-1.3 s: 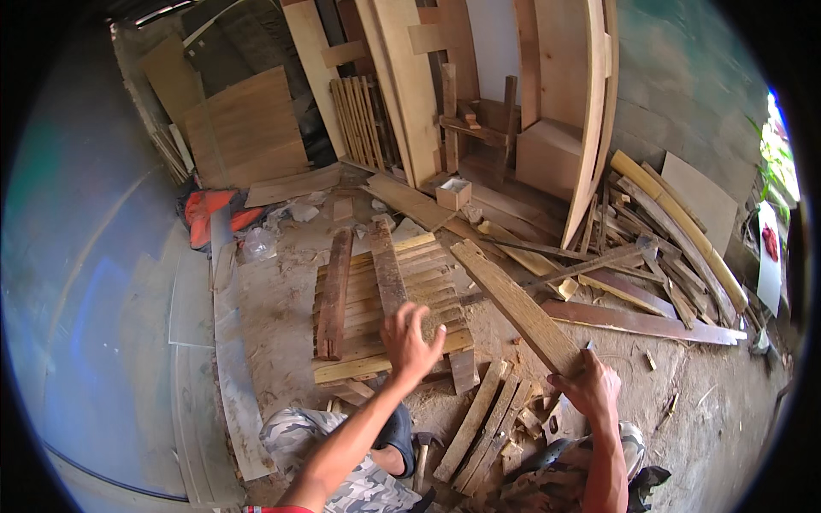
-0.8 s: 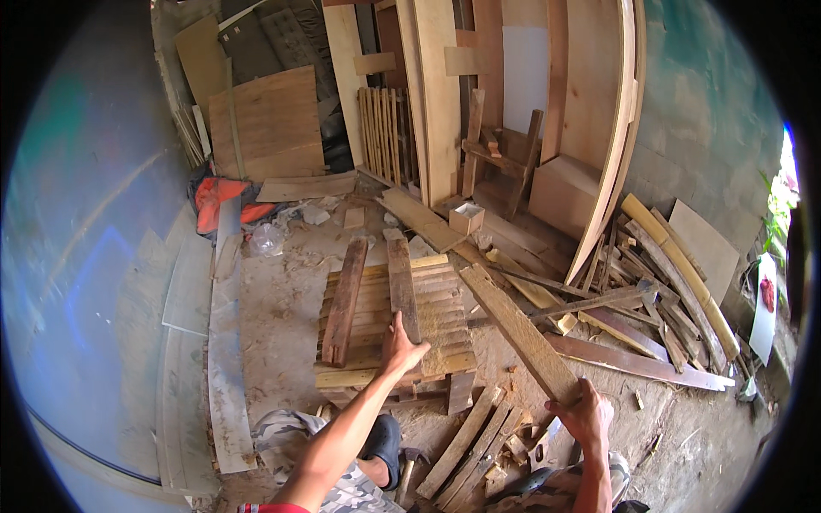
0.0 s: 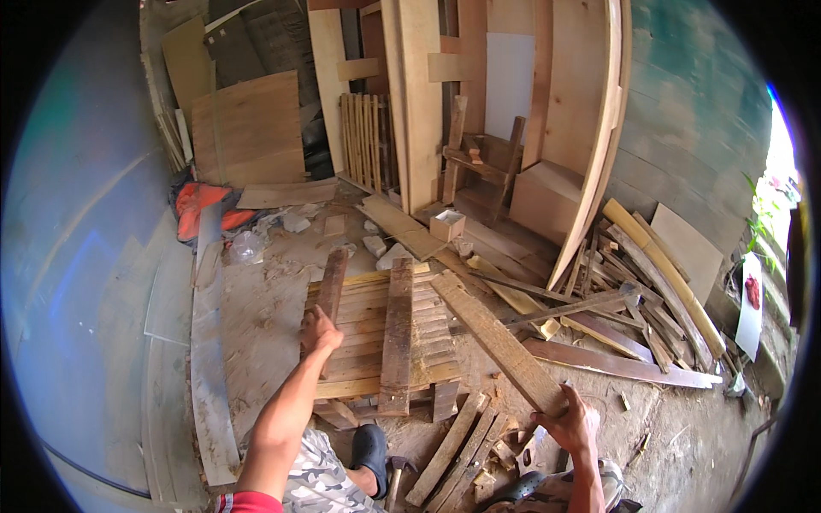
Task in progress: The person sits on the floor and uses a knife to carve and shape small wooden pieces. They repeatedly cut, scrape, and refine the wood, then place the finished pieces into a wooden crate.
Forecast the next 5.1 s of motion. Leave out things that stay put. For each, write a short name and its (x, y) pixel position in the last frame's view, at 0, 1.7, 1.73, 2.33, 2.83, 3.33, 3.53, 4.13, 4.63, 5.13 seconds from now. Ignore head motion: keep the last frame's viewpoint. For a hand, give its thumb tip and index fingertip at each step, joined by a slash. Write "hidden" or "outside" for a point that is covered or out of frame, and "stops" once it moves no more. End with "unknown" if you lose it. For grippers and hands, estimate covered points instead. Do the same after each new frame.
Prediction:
long pale rough plank: (498, 341) (492, 330) (492, 329) (511, 359) (541, 396) (544, 408) (556, 379) (566, 370) (548, 381) (551, 391)
dark reddish-brown plank: (327, 305) (349, 385) (348, 385) (404, 389) (454, 422) (445, 430) (420, 414) (435, 441) (446, 429) (459, 437)
left hand: (342, 331)/(313, 304) (389, 341)/(386, 324) (389, 340)/(385, 321) (436, 356)/(423, 329) (477, 399)/(461, 370) (478, 393)/(452, 372) (435, 353)/(418, 347) (434, 381)/(424, 365) (439, 401)/(435, 380) (479, 426)/(447, 391)
right hand: (534, 419)/(562, 389) (569, 394)/(585, 355) (569, 394)/(585, 356) (597, 392)/(613, 357) (576, 415)/(597, 378) (544, 437)/(559, 394) (551, 411)/(579, 373) (611, 354)/(599, 344) (606, 367)/(590, 360) (612, 380)/(594, 363)

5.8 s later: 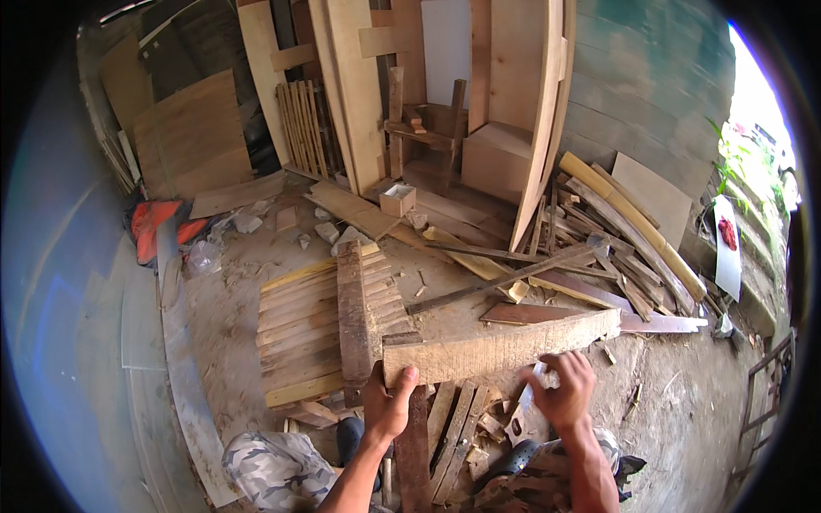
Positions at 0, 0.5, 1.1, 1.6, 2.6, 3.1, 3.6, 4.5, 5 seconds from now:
long pale rough plank: (503, 349) (539, 390) (542, 398) (540, 400) (547, 401) (528, 391) (533, 370) (510, 377) (361, 280)
dark reddish-brown plank: (410, 430) (429, 449) (431, 461) (424, 465) (429, 462) (419, 453) (433, 431) (433, 448) (322, 425)
left hand: (414, 368)/(404, 361) (478, 386)/(453, 372) (482, 394)/(452, 387) (476, 398)/(448, 389) (473, 398)/(454, 390) (450, 386)/(438, 378) (460, 358)/(456, 359) (451, 387)/(443, 384) (267, 320)/(289, 324)
right hand: (518, 374)/(540, 363) (479, 404)/(484, 347) (486, 409)/(488, 361) (483, 413)/(489, 363) (484, 418)/(493, 366) (504, 415)/(518, 361) (533, 390)/(542, 349) (523, 396)/(524, 353) (408, 326)/(432, 277)

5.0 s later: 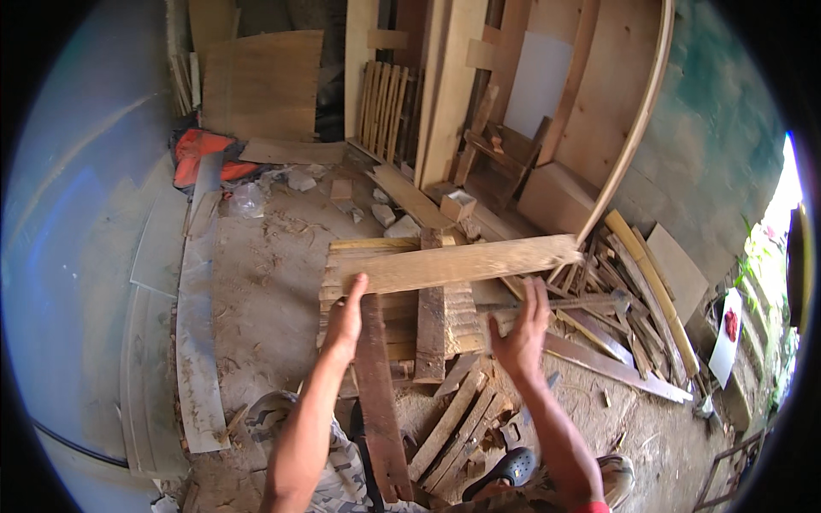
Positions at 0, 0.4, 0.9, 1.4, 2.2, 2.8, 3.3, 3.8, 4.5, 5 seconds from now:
long pale rough plank: (459, 264) (411, 270) (422, 267) (424, 268) (425, 266) (426, 268) (425, 270) (413, 277) (412, 276) (424, 284)
dark reddish-brown plank: (377, 391) (349, 379) (355, 367) (356, 369) (352, 370) (348, 371) (337, 369) (327, 374) (329, 371) (339, 382)
grey-brown plank: (431, 308) (435, 295) (459, 312) (458, 311) (455, 312) (457, 312) (483, 321) (496, 329) (502, 385) (535, 419)
left hand: (362, 275)/(366, 286) (336, 273)/(327, 291) (351, 265)/(338, 281) (352, 270)/(340, 295) (344, 268)/(334, 263) (356, 292)/(328, 263) (349, 289)/(324, 261) (337, 294)/(314, 264) (347, 300)/(317, 260) (353, 303)/(329, 264)
right hand: (490, 315)/(529, 278) (416, 361)/(450, 321) (470, 391)/(490, 351) (471, 389)/(492, 352) (456, 381)/(495, 346) (458, 377)/(492, 341) (481, 383)/(513, 352) (494, 385)/(524, 359) (494, 419)/(517, 413) (517, 435)/(535, 437)

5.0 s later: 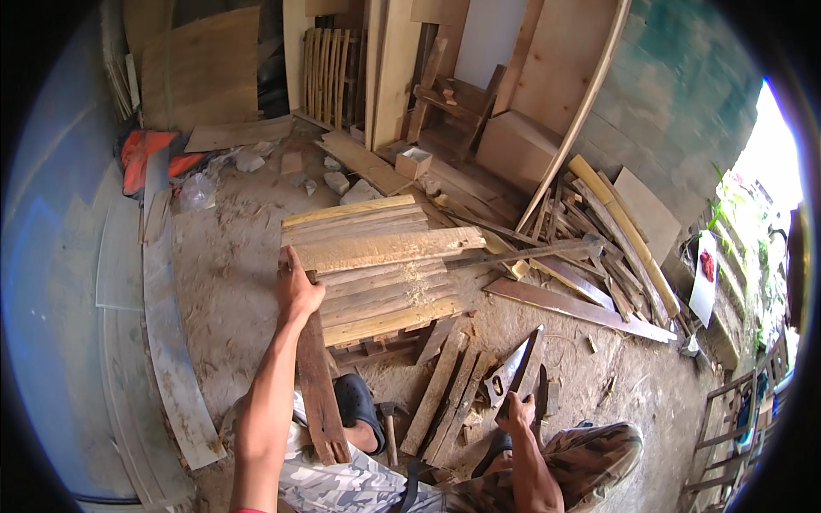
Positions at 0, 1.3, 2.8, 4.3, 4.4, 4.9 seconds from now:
long pale rough plank: (387, 249) (510, 309) (518, 325) (492, 320) (500, 319) (519, 330)
dark reddish-brown plank: (316, 368) (388, 408) (403, 437) (408, 423) (414, 416) (422, 414)
grey-brown plank: (523, 374) (519, 394) stops
pair of narrow weathered slats: (459, 407) (459, 407) (446, 402) (433, 367) (441, 374) (441, 374)
left hand: (315, 281)/(284, 244) (430, 321)/(409, 262) (440, 348)/(411, 294) (428, 352)/(403, 315) (435, 348)/(412, 310) (452, 349)/(430, 309)
right hand: (508, 394)/(526, 393) (485, 338)/(485, 334) (426, 417)/(444, 413) (437, 415)/(451, 405) (463, 410)/(481, 403) (493, 418)/(503, 415)

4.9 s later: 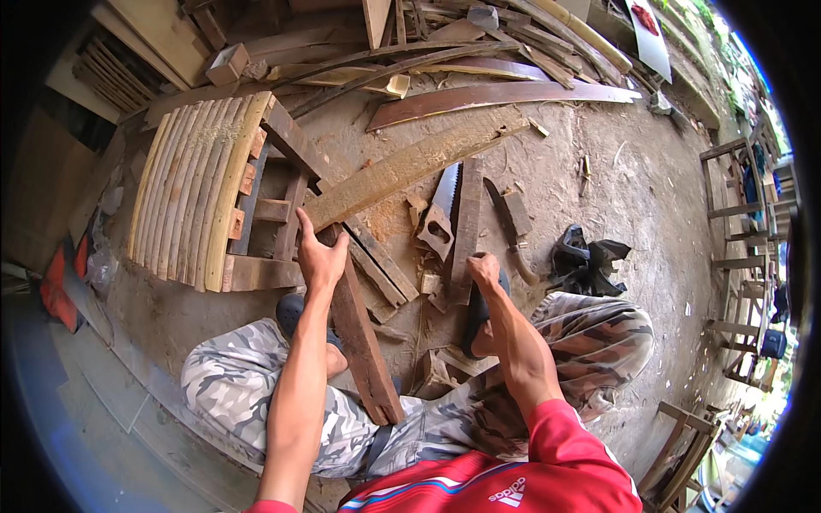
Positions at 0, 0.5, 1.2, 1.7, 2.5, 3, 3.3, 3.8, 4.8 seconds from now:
long pale rough plank: (416, 163) (411, 171) (382, 178) (388, 170) (382, 189) (384, 188) (375, 196) (370, 201) (373, 168)
dark reddish-brown plank: (359, 327) (377, 340) (362, 342) (378, 333) (372, 348) (371, 344) (365, 347) (361, 348) (361, 336)
pair of narrow weathered slats: (375, 256) (375, 256) (375, 256) (375, 256) (375, 256) (375, 256) (375, 256) (352, 234) (408, 190)
hand saw with wooden handle: (443, 212) (443, 212) (436, 168) (428, 182) stops
left hand: (345, 236)/(295, 209) (351, 255)/(302, 236) (331, 262)/(284, 247) (345, 249)/(297, 238) (339, 264)/(288, 251) (340, 261)/(290, 247) (330, 270)/(281, 255) (328, 275)/(283, 263) (327, 253)/(279, 239)
right hand: (462, 264)/(473, 252) (431, 306)/(423, 275) (429, 237)/(416, 218) (432, 233)/(428, 220) (442, 263)/(441, 266) (499, 233)/(505, 230) (384, 303)/(395, 259) (368, 306)/(380, 254) (449, 240)/(457, 193)

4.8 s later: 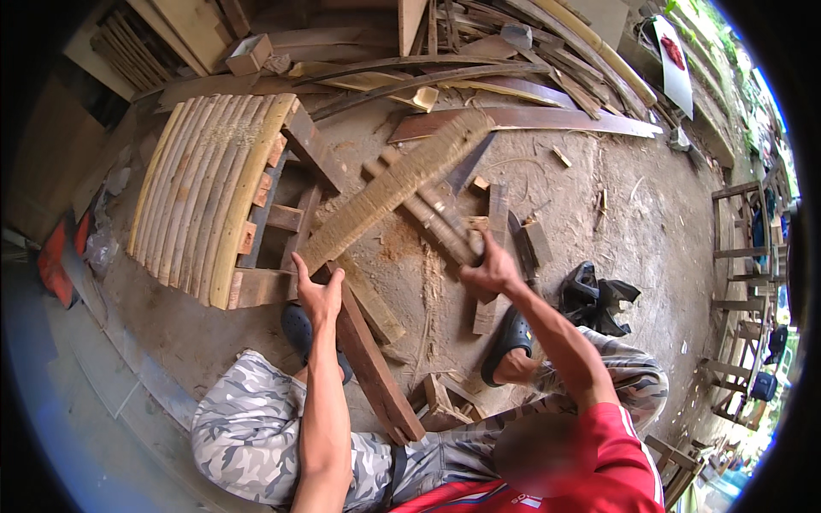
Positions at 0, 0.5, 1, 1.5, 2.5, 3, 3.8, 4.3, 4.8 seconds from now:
long pale rough plank: (395, 186) (382, 183) (381, 188) (394, 181) (416, 182) (412, 190) (424, 212) (418, 205) (417, 205)
dark reddish-brown plank: (367, 359) (367, 357) (363, 355) (369, 349) (377, 304) (374, 302) (376, 314) (375, 311) (383, 312)
pair of narrow weathered slats: (427, 212) (550, 168) (554, 185) stops
short light wooden slat: (368, 299) (368, 299) (368, 299) (405, 245) (580, 197) stops
hand saw with wooden handle: (467, 167) (467, 167) (467, 167) (467, 167) (467, 167) (475, 177) (533, 197) stops
small pale wood offcut: (470, 222) (470, 222) (470, 222) (470, 222) (470, 222) (470, 222) (470, 222) (464, 202) (459, 237)
left hand: (339, 271)/(289, 251) (335, 273)/(291, 260) (333, 273)/(286, 260) (338, 263)/(289, 245) (362, 237)/(324, 217) (361, 241)/(324, 221) (369, 255)/(338, 233) stops
right hand: (465, 269)/(478, 221) (558, 214)/(580, 187) (376, 330)/(391, 291) (449, 292)/(445, 258) (431, 248)/(433, 215) (479, 238)/(460, 213) (474, 254)/(497, 224) (471, 229)/(485, 200) (471, 245)/(471, 232)

